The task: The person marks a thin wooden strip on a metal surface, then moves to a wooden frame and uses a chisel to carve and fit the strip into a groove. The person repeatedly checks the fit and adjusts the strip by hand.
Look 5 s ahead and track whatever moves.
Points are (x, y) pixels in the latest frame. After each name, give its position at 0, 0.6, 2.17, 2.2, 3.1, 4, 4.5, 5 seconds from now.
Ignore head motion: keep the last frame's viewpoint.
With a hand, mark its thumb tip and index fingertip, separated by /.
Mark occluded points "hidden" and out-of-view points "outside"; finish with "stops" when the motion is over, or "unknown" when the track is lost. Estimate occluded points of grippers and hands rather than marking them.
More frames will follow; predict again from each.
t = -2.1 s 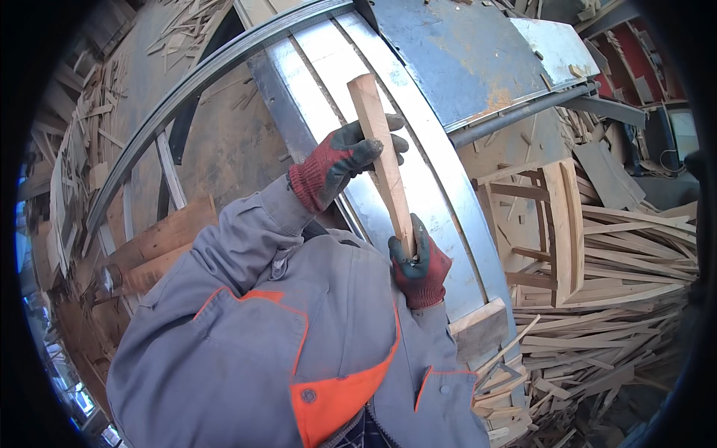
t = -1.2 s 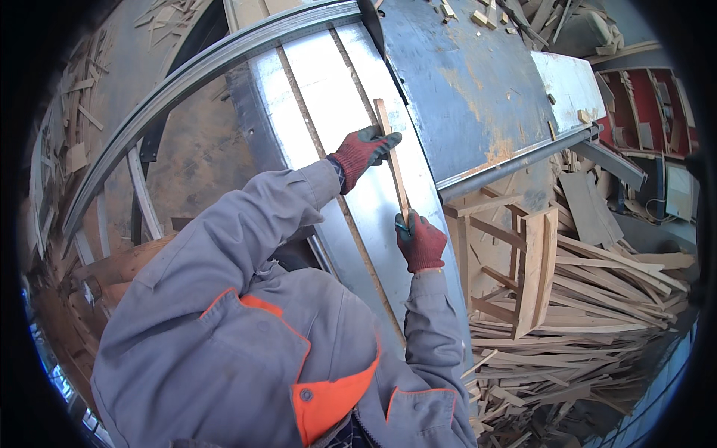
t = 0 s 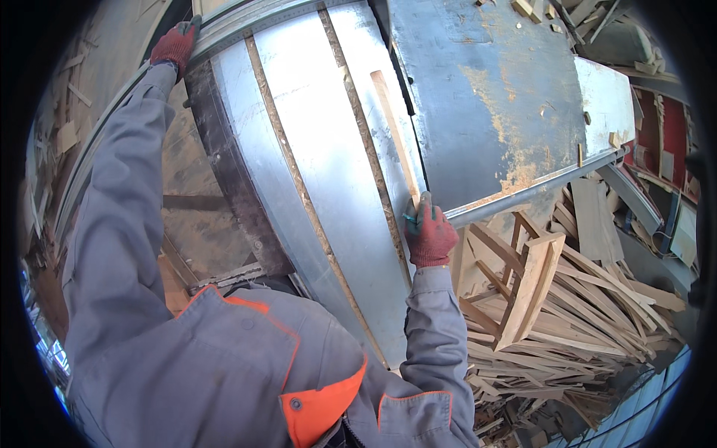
thin wooden strip: (398, 137) (406, 136) (393, 104) (394, 104) (396, 106) (401, 116) (403, 109) (402, 108)
green pencil: (410, 218) (415, 209) (395, 179) (395, 179) (398, 179) (409, 182) stops
metal sliding saw table with fence: (339, 185) (357, 224) stops
left hand: (195, 26)/(184, 25) (365, 159)/(351, 128) (396, 130)/(383, 97) (396, 130)/(383, 97) (395, 125)/(387, 98) (402, 130)/(388, 95) stops
right hand: (414, 215)/(424, 196) (413, 209)/(426, 202) (403, 182)/(412, 161) (403, 181)/(412, 162) (406, 177)/(414, 162) (408, 181)/(420, 163) stops

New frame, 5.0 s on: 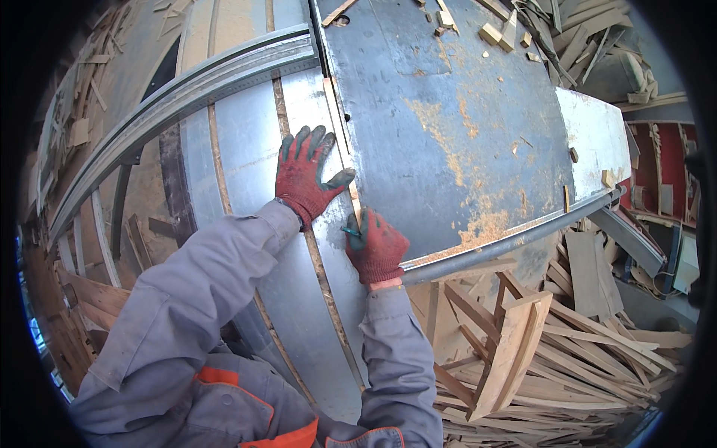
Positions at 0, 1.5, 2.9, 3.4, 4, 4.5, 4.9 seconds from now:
thin wooden strip: (343, 148) (341, 145) (341, 139) (340, 138) (338, 133) (337, 131) (335, 126)
green pencil: (351, 232) (351, 230) (349, 222) (348, 218) (346, 215) (341, 209) (339, 207)
right hand: (350, 229)/(364, 209) (352, 226)/(365, 208) (349, 219)/(363, 204) (350, 216)/(361, 202) (352, 212)/(361, 199) (349, 210)/(359, 195) (348, 207)/(358, 190)

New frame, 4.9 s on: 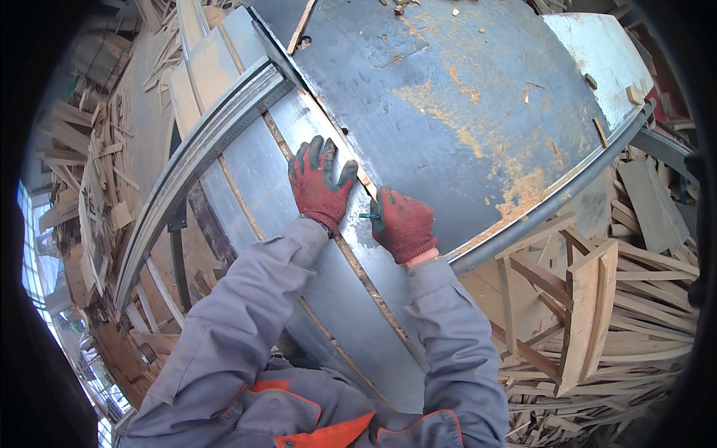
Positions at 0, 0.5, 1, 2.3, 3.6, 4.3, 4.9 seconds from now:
thin wooden strip: (338, 141) (337, 140) (335, 138) (330, 130) stops
green pencil: (370, 216) (369, 214) (366, 211) (366, 204) (371, 202) (369, 201) (366, 198)
metal sliding saw table with fence: (323, 274) (323, 274) (323, 274) (323, 274) (323, 274) (307, 268) (307, 266)
right hand: (378, 213)/(382, 194) (377, 218)/(383, 191) (376, 213)/(380, 190) (372, 199)/(377, 187) (374, 201)/(378, 187) (372, 200)/(376, 185) (371, 194)/(375, 185)

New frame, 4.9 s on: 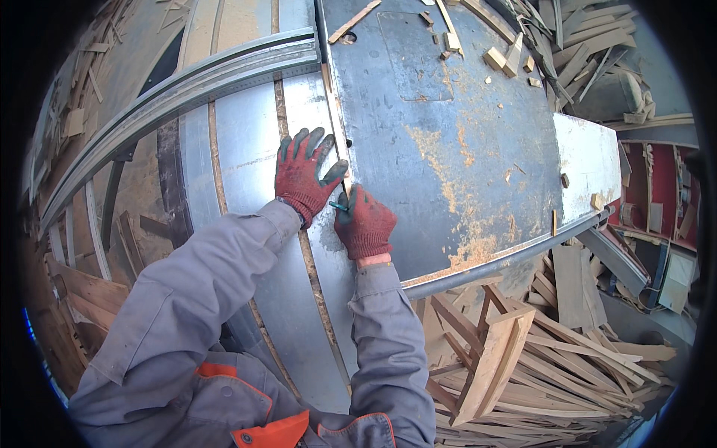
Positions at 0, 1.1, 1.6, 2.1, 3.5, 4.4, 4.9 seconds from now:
metal sliding saw table with fence: (277, 258) (273, 251) (271, 250) (272, 253) (272, 243) (272, 250) (273, 251)

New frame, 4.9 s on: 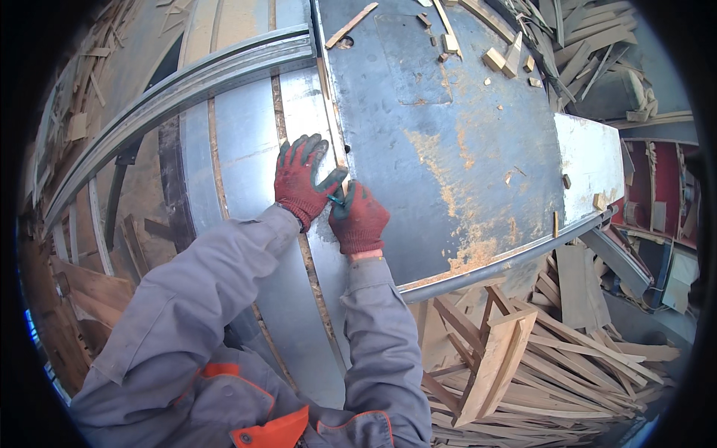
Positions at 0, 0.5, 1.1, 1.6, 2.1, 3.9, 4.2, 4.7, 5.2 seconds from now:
thin wooden strip: (334, 123) (333, 121) (332, 117) (330, 114) (332, 114) (322, 121) (320, 119) (334, 148) (331, 361)
green pencil: (336, 200) (335, 197) (334, 195) (330, 190) (335, 190) (312, 177) (312, 175) (336, 221) hidden
metal sliding saw table with fence: (273, 250) (272, 248) (270, 245) (268, 244) (275, 244) (237, 238) (238, 237) (260, 251) (312, 240)
right hand: (338, 198)/(349, 190) (337, 197)/(349, 188) (336, 191)/(347, 184) (335, 189)/(345, 183) (334, 188)/(347, 180) (319, 187)/(333, 170) (317, 188)/(333, 168) (341, 227)/(352, 213) (333, 411)/(349, 410)

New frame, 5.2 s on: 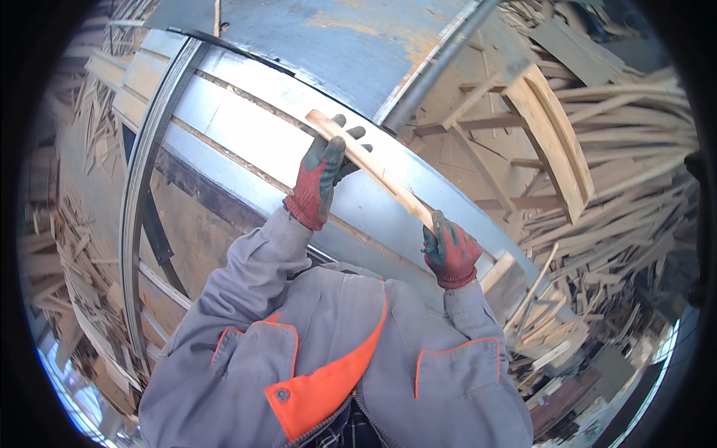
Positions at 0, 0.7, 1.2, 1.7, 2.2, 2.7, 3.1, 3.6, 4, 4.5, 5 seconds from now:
thin wooden strip: (372, 168) (447, 321) (417, 362) (366, 341) (328, 264) (302, 161) (295, 119) (282, 123) (286, 138) (305, 204) (319, 242)
left hand: (333, 139)/(341, 128) (469, 324)/(461, 291) (417, 369)/(429, 326) (329, 345)/(331, 324) (297, 290)/(287, 266) (280, 190)/(268, 167) (256, 134)/(267, 134) (210, 127)/(254, 127) (199, 141)/(251, 137) (254, 243)/(256, 200) (263, 277)/(264, 244)
right hand: (429, 235)/(436, 217) (422, 352)/(443, 335) (405, 390)/(422, 378) (413, 352)/(414, 337) (395, 244)/(385, 225) (359, 138)/(352, 118) (342, 93)/(335, 87) (335, 90)/(331, 80) (359, 110)/(353, 93) (391, 181)/(376, 160) (391, 227)/(379, 202)

